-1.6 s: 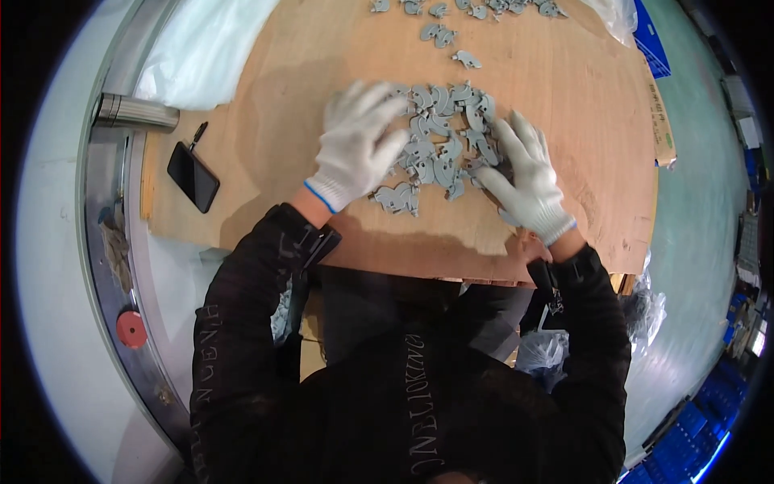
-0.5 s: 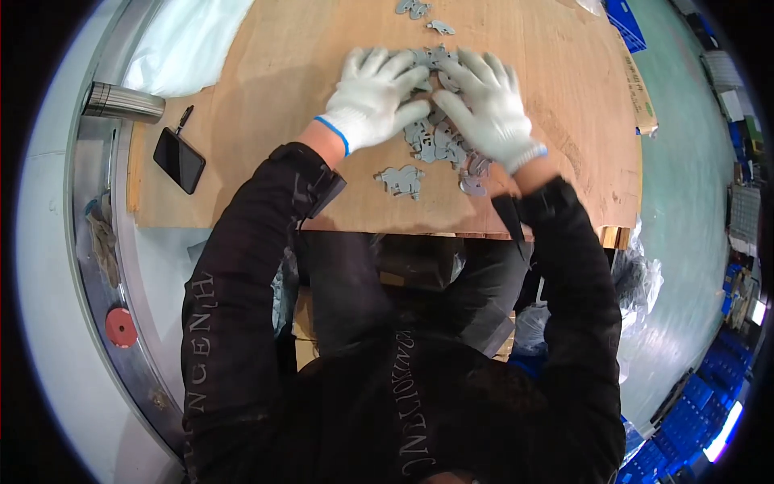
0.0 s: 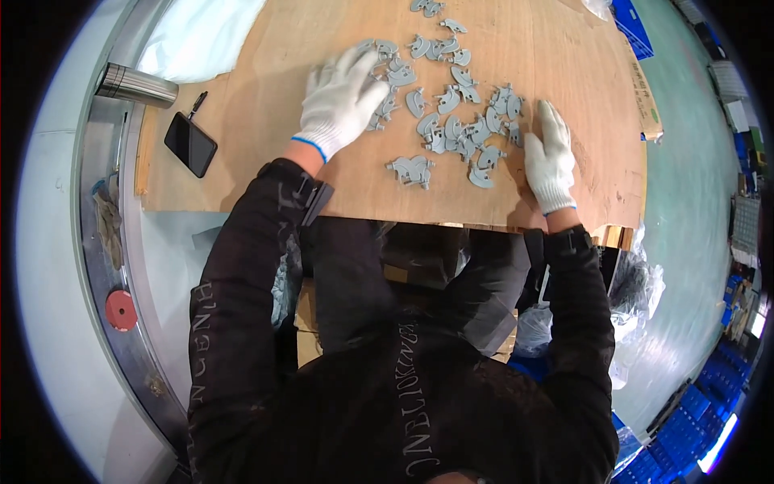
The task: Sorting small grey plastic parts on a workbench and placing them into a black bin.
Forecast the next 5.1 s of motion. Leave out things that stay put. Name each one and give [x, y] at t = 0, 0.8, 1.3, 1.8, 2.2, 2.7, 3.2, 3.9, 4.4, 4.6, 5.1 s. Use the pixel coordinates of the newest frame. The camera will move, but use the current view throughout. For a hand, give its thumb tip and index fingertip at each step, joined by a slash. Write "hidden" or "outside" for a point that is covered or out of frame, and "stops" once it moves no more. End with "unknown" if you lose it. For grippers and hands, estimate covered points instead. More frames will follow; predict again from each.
small batch of grey plastic parts: [435, 119] [432, 219] hidden hidden hidden hidden hidden hidden hidden hidden hidden
small batch of grey plastic parts: hidden [443, 70] [443, 70] [443, 70] [443, 70] [438, 117] [442, 157] [446, 209] [446, 231] [447, 239] hidden
left hand: [380, 85]/[372, 55] [408, 222]/[439, 188] [421, 246]/[455, 216] [375, 18]/outside [424, 2]/outside [428, 105]/[442, 70] [397, 149]/[398, 108] [443, 199]/[453, 162] [437, 221]/[458, 205] [431, 225]/[452, 219] [412, 255]/[423, 248]
right hand: [532, 128]/[540, 103] [452, 224]/[452, 188] [479, 248]/[469, 229] [478, 59]/[489, 35] [465, 24]/[473, 6] [447, 81]/[447, 53] [485, 168]/[497, 130] [448, 191]/[462, 158] [461, 233]/[469, 202] [462, 251]/[461, 225] [432, 251]/[435, 239]

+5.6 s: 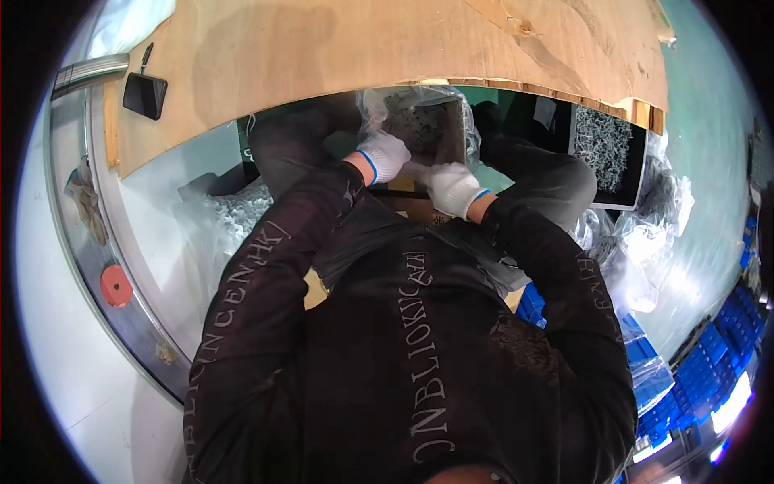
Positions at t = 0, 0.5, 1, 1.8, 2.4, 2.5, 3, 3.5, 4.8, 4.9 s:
left hand: [393, 163]/[392, 162] [365, 188]/[362, 182] [365, 184]/[364, 175] unknown
right hand: [434, 188]/[429, 182] [445, 199]/[448, 190] [492, 184]/[498, 179] unknown

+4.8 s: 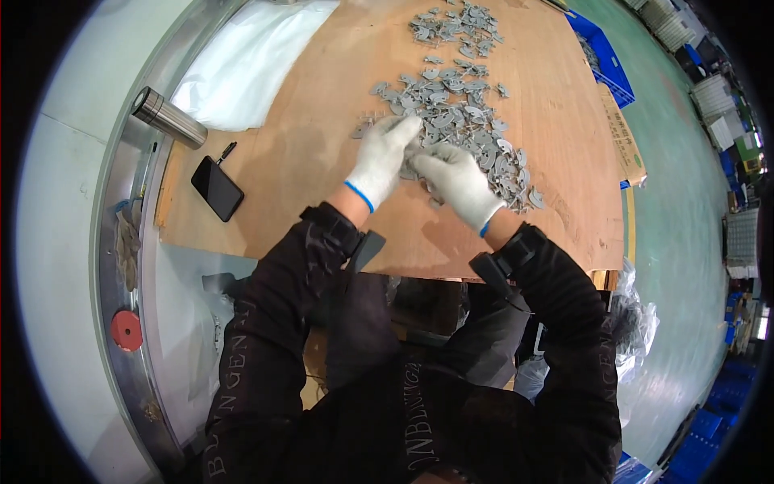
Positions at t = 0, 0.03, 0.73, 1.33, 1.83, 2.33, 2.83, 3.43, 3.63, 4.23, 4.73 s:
large pile of grey plastic parts: [453, 127] [453, 127] [450, 130] [443, 147] [433, 138] [453, 140] stops
small bunch of grey plastic sprues: hidden hidden hidden hidden hidden [376, 116] [385, 139] [381, 198] [396, 216] [402, 211] [387, 199]
large bunch of grey plastic sprues: hidden hidden hidden hidden hidden [511, 176] [509, 169] [534, 208] [524, 210] [509, 196] [556, 218]
left hand: [414, 117]/[417, 128] [415, 120]/[418, 131] [443, 142]/[433, 132] [403, 113]/[399, 116] [375, 114]/[371, 105] [371, 120]/[382, 107] [369, 140]/[380, 129] [377, 205]/[385, 191] [386, 219]/[393, 206] [399, 216]/[394, 204] [404, 203]/[397, 195]
right hand: [424, 159]/[414, 159] [420, 163]/[412, 160] [463, 133]/[469, 134] [482, 123]/[485, 129] [475, 170]/[489, 173] [532, 167]/[532, 170] [511, 172]/[517, 163] [534, 214]/[536, 207] [523, 220]/[526, 200] [514, 208]/[519, 196] [566, 207]/[557, 207]

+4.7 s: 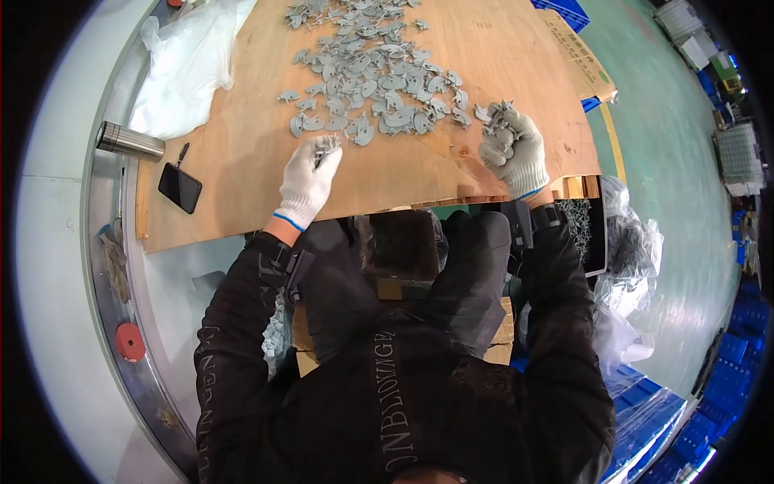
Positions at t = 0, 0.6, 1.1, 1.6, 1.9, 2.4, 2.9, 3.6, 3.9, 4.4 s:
large pile of grey plastic parts: [373, 82] [373, 82] [373, 82] [373, 82] [373, 82] [373, 82] [373, 82] [362, 89] [359, 89] [345, 82]
small bunch of grey plastic sprues: [324, 149] [498, 180] [587, 236] hidden hidden hidden hidden hidden hidden hidden
large bunch of grey plastic sprues: [498, 123] [535, 198] [597, 249] [605, 242] hidden hidden hidden hidden hidden hidden
left hand: [340, 148]/[333, 143] [504, 165]/[516, 173] [603, 214]/[604, 233] [623, 214]/[618, 228] [607, 194]/[599, 193] [614, 237]/[615, 231] [420, 111]/[427, 99] [347, 61]/[348, 40] [334, 72]/[338, 58] [324, 61]/[330, 53]
right hand: [508, 111]/[497, 113] [550, 188]/[537, 183] [624, 250]/[599, 232] [637, 250]/[615, 237] [633, 235]/[621, 227] [588, 260]/[582, 249] [563, 185]/[565, 170] [394, 63]/[390, 46] stops

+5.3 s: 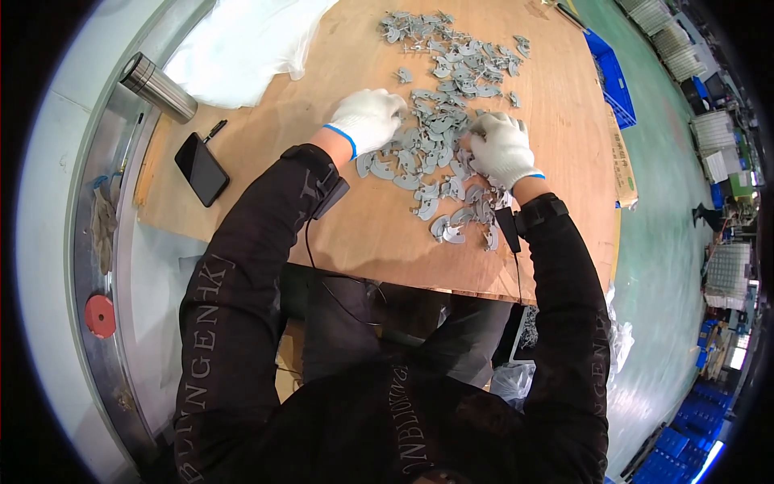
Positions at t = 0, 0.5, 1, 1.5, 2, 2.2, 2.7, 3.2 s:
cluster of grey parts on sprues: hidden hidden hidden [473, 138] [465, 161] [462, 172] [453, 213] [457, 211]
left hand: [395, 116]/[399, 111] [394, 92]/[398, 84] [391, 97]/[390, 92] [468, 117]/[471, 121] [460, 156]/[465, 145] [460, 175]/[463, 157] [450, 202]/[446, 197] [446, 228]/[443, 239]
right hand: [478, 136]/[478, 122] [505, 120]/[506, 108] [485, 122]/[494, 123] [484, 111]/[480, 119] [487, 131]/[481, 136] [481, 153]/[473, 151] [465, 187]/[455, 182] [461, 208]/[458, 200]

